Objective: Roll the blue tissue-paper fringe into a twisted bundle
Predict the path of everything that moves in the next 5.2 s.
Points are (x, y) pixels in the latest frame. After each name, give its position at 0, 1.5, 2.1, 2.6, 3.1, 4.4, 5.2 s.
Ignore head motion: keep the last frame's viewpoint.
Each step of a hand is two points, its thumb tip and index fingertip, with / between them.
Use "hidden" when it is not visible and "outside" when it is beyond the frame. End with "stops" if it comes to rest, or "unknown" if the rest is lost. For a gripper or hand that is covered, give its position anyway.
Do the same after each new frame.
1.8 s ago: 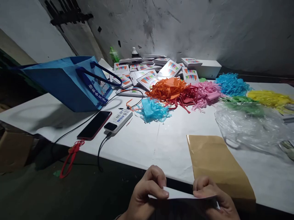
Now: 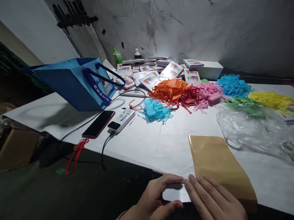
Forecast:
white printed cardboard box: (178, 199) (183, 201) (182, 203) (187, 213) (200, 210) (206, 217) (197, 210)
left hand: (181, 206)/(184, 180) (173, 198)/(179, 180) (175, 202)/(182, 180) outside/(187, 177) (192, 208)/(193, 195) (184, 210)/(190, 208) (163, 184)/(168, 185)

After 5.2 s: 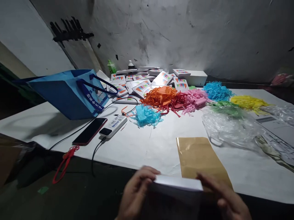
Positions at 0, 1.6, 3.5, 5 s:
white printed cardboard box: (175, 197) (191, 181) (192, 182) (191, 211)
glossy brown sticker sheet: (201, 162) (202, 174) (207, 174) (198, 141)
left hand: (146, 177)/(152, 179) (197, 166)/(205, 172) (198, 164)/(198, 172) (185, 192)/(188, 190)
right hand: (211, 195)/(200, 172) (207, 170)/(203, 164) (217, 169)/(224, 152) (209, 204)/(213, 209)

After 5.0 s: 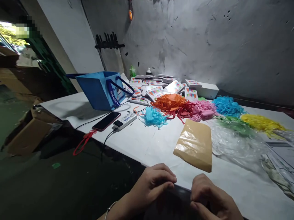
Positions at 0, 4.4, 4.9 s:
white printed cardboard box: (177, 202) (171, 92) (171, 92)
smartphone with red lanyard: (107, 120) (108, 118) (108, 115)
left hand: (175, 185)/(177, 185) (107, 122)/(104, 117) (109, 117)/(104, 109)

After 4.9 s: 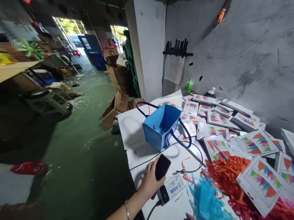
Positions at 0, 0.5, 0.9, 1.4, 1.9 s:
smartphone with red lanyard: (161, 170) outside outside outside outside
left hand: (161, 177)/(158, 158) (181, 215)/(190, 196) outside/(189, 206) outside/(186, 216) outside/(184, 212)

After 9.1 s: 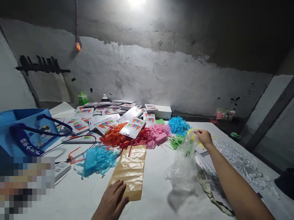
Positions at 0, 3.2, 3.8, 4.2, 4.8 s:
glossy brown sticker sheet: (130, 173) (123, 177) stops
clear plastic bag: (184, 168) (162, 187) stops
light blue tissue-paper fringe: (98, 160) (137, 219) (141, 219) outside (151, 201)
left hand: (127, 197)/(126, 186) (122, 210)/(131, 194) (125, 203)/(129, 175) (135, 196)/(141, 195) (126, 195)/(143, 207)
right hand: (193, 131)/(195, 133) (143, 205)/(146, 200) (150, 190)/(148, 191) (157, 195)/(147, 187) (162, 198)/(154, 186)

